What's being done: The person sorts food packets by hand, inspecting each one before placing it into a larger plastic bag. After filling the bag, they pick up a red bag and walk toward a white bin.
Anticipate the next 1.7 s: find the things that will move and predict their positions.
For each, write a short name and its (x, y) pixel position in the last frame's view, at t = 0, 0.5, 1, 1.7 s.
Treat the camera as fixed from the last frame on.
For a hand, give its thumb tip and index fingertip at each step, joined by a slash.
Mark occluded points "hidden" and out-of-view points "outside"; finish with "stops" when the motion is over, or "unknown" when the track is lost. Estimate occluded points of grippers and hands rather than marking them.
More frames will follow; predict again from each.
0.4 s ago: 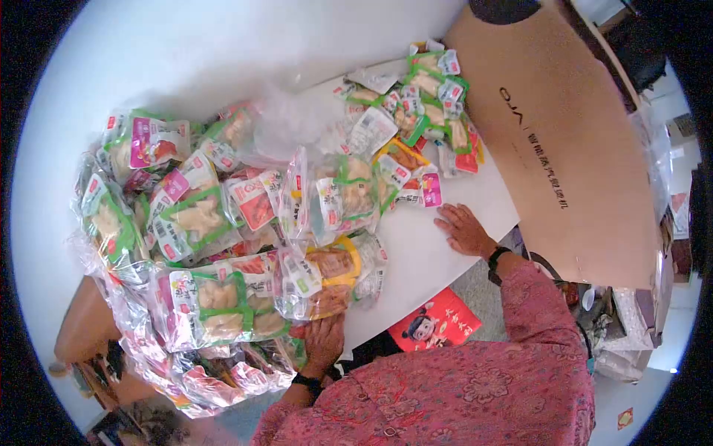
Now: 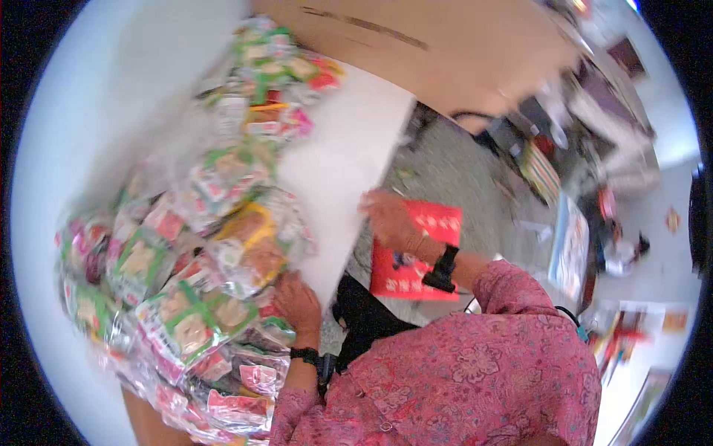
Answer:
left hand: (305, 287)/(295, 272) (308, 286)/(304, 272) (291, 282)/(290, 268) (378, 293)/(359, 287)
right hand: (374, 221)/(365, 208) (444, 373)/(444, 371) (456, 394)/(453, 396) (452, 405)/(448, 406)

